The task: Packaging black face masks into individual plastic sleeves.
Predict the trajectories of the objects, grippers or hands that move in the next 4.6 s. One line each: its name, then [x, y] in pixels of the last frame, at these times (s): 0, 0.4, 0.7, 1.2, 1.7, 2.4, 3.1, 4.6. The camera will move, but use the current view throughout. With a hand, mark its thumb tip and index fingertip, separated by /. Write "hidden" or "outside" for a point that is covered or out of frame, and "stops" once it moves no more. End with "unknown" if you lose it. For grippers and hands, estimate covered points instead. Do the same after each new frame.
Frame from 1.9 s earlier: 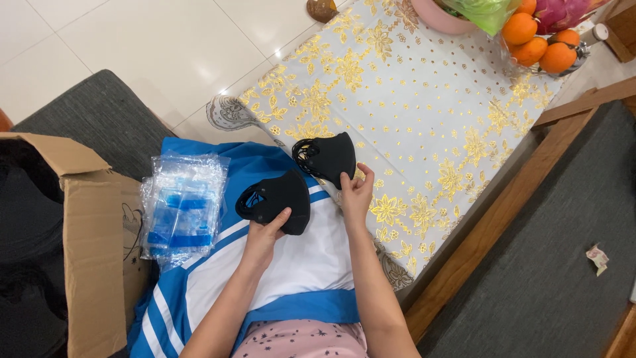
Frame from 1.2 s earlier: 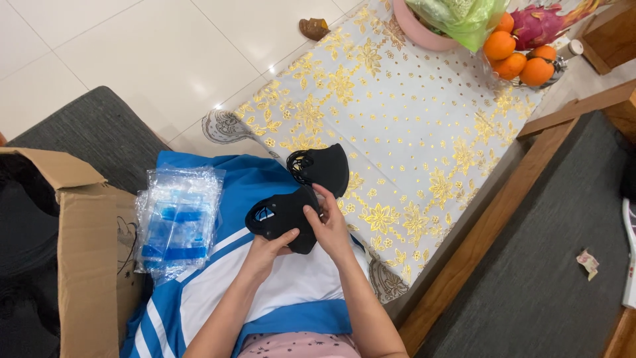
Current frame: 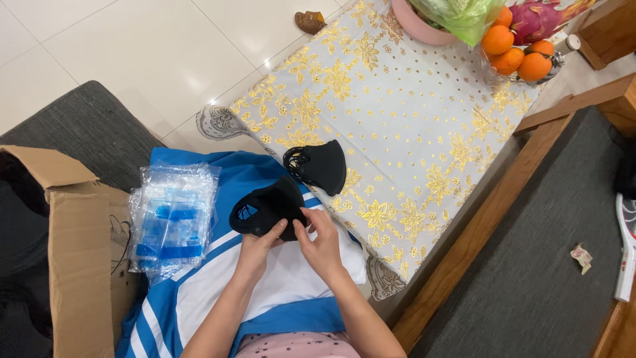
black face mask: [270, 208] [272, 210] [314, 173] [320, 165] stops
right hand: [295, 222]/[297, 211] [304, 209]/[299, 204] [328, 184]/[328, 181] [344, 170]/[351, 163] [473, 245]/[472, 247] outside unknown

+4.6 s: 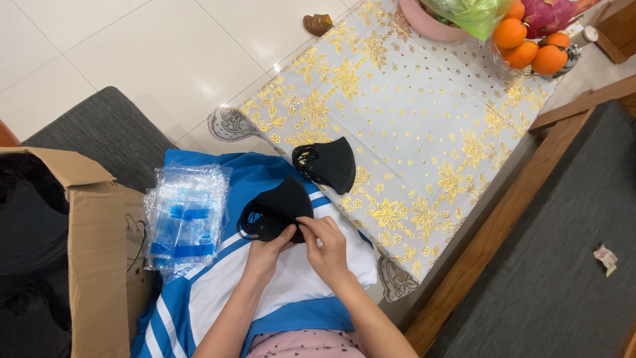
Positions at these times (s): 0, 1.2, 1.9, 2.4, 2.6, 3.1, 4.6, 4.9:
stack of black face masks: [277, 211] [268, 211] [274, 215] [291, 229] [294, 232] [280, 220] stops
black face mask: [279, 205] [326, 162] [324, 161] [325, 163] [325, 163] [325, 163] hidden hidden
black face mask: hidden hidden hidden [290, 216] [293, 221] [279, 215] [327, 163] [327, 163]
left hand: [299, 224]/[289, 211] [287, 220]/[277, 208] [291, 225]/[282, 213] [304, 235]/[300, 223] [307, 235]/[303, 226] [296, 227]/[292, 223] [288, 227]/[276, 213] [290, 227]/[279, 213]
right hand: [302, 225]/[298, 219] [342, 171]/[358, 162] [338, 178]/[351, 168] [313, 215]/[320, 191] [316, 209]/[317, 193] [305, 225]/[306, 215] [347, 178]/[354, 164] [346, 179]/[353, 166]

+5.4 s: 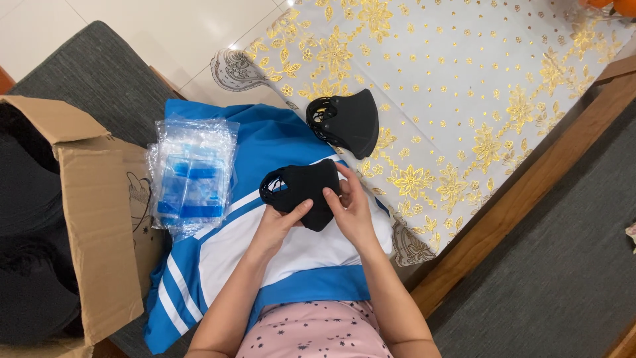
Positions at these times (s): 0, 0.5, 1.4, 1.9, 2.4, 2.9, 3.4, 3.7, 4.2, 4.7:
stack of black face masks: [302, 195] [304, 202] [286, 180] [277, 177] [279, 179] [284, 180] [298, 191] [303, 199] [282, 184] [274, 181]
black face mask: [302, 187] [304, 194] [288, 176] [345, 118] [346, 122] [344, 120] [346, 123] [346, 123] [346, 123] hidden
black face mask: hidden hidden hidden hidden hidden hidden [298, 182] [304, 189] [280, 182] [337, 132]
left hand: [316, 201]/[311, 186] [316, 206]/[313, 199] [306, 196]/[300, 186] [293, 187]/[282, 173] [296, 190]/[286, 176] [299, 192]/[291, 178] [313, 198]/[309, 186] [316, 207]/[312, 196] [299, 191]/[292, 185] [291, 189]/[280, 177]
right hand: [328, 191]/[336, 166] [334, 183]/[329, 167] [319, 193]/[313, 185] [365, 134]/[367, 129] [368, 135]/[384, 124] [359, 134]/[372, 116] [321, 177]/[331, 149] [325, 177]/[327, 161] [312, 197]/[313, 188] [354, 151]/[354, 146]

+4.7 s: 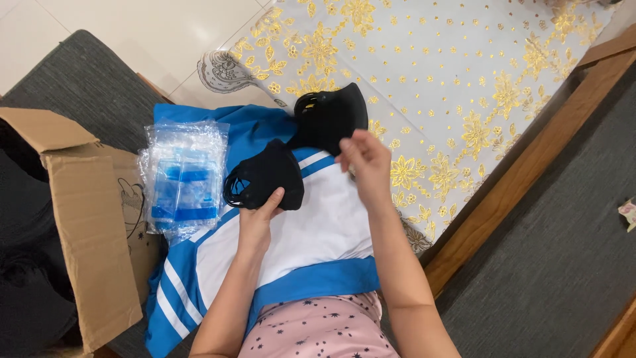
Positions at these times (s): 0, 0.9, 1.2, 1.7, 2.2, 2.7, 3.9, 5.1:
stack of black face masks: [266, 178] [274, 179] [272, 178] [277, 181] [296, 197] [281, 185] [283, 182] [299, 195]
black face mask: [326, 125] [333, 114] [333, 113] [333, 116] [333, 116] [333, 116] hidden hidden
black face mask: hidden hidden hidden hidden [297, 189] [279, 182] [334, 112] [336, 119]
left hand: [284, 184]/[273, 174] [292, 187]/[277, 174] [289, 186]/[276, 174] [294, 189]/[283, 177] [313, 204]/[308, 193] [297, 191]/[292, 185] [298, 192]/[291, 182] [311, 202]/[307, 192]
right hand: [344, 143]/[344, 139] [349, 115]/[360, 93] [344, 116]/[353, 95] [330, 144]/[330, 125] [317, 171]/[318, 160] [309, 191]/[310, 185] [351, 114]/[367, 98] [322, 193]/[331, 170]

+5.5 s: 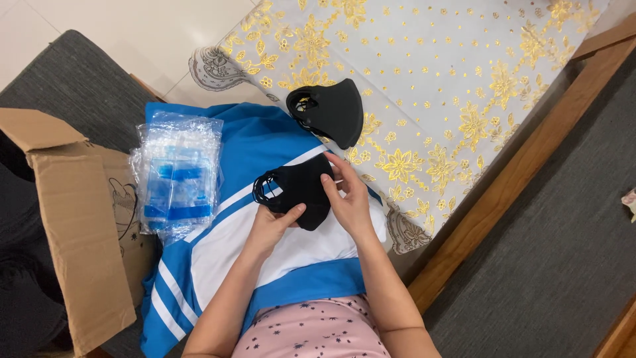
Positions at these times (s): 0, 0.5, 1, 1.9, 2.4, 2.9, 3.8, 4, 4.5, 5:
stack of black face masks: [296, 193] [284, 181] [280, 180] [279, 178] [280, 179] [284, 181] [268, 175] stops
black face mask: [297, 185] [282, 178] [327, 120] [327, 106] [327, 107] [327, 107] [327, 107] [327, 107] hidden hidden
black face mask: hidden hidden hidden hidden hidden [283, 172] [263, 172] [269, 172] [329, 104] [329, 108]
left hand: [308, 202]/[306, 198] [298, 191]/[294, 186] [294, 190]/[287, 182] [292, 189]/[285, 180] [294, 192]/[287, 182] [296, 189]/[291, 181] [281, 182]/[278, 180] [285, 182]/[280, 179] [281, 186]/[275, 180] [283, 187]/[278, 182]
right hand: [324, 176]/[327, 153] [312, 187]/[313, 177] [347, 143]/[344, 137] [351, 121]/[365, 106] [332, 119]/[339, 93] [310, 156]/[315, 127] [296, 184]/[297, 179] [301, 184]/[299, 180] [350, 128]/[349, 127] [353, 131]/[369, 120]

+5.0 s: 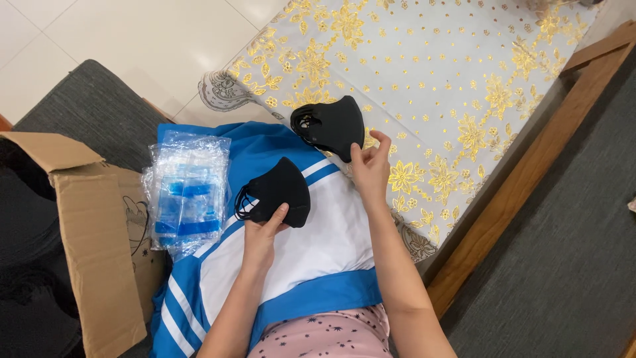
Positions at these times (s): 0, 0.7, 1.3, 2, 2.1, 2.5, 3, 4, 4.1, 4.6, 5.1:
stack of black face masks: [276, 193] [289, 200] [281, 192] [280, 194] [280, 195] [281, 195] [281, 195] [290, 209] [287, 206] [281, 196] [274, 193]
black face mask: hidden [289, 191] [282, 188] [331, 124] [331, 125] [331, 125] [331, 126] [331, 126] [331, 126] [331, 126] hidden
black face mask: hidden hidden hidden hidden hidden hidden hidden [290, 200] [287, 196] [281, 192] [331, 125]
left hand: [290, 203]/[284, 198] [302, 206]/[297, 200] [294, 203]/[291, 198] [292, 203]/[287, 198] [293, 202]/[288, 198] [293, 203]/[289, 198] [294, 203]/[289, 198] [306, 210]/[299, 209] [304, 207]/[297, 206] [297, 207]/[290, 201] [290, 203]/[283, 197]
right hand: [355, 147]/[370, 136] [309, 188]/[311, 168] [309, 191]/[310, 184] [353, 137]/[352, 138] [355, 137]/[355, 138] [353, 141]/[361, 137] [339, 170]/[336, 165] [304, 182]/[302, 173] [303, 185]/[304, 179] [308, 189]/[307, 181] [352, 135]/[353, 130]

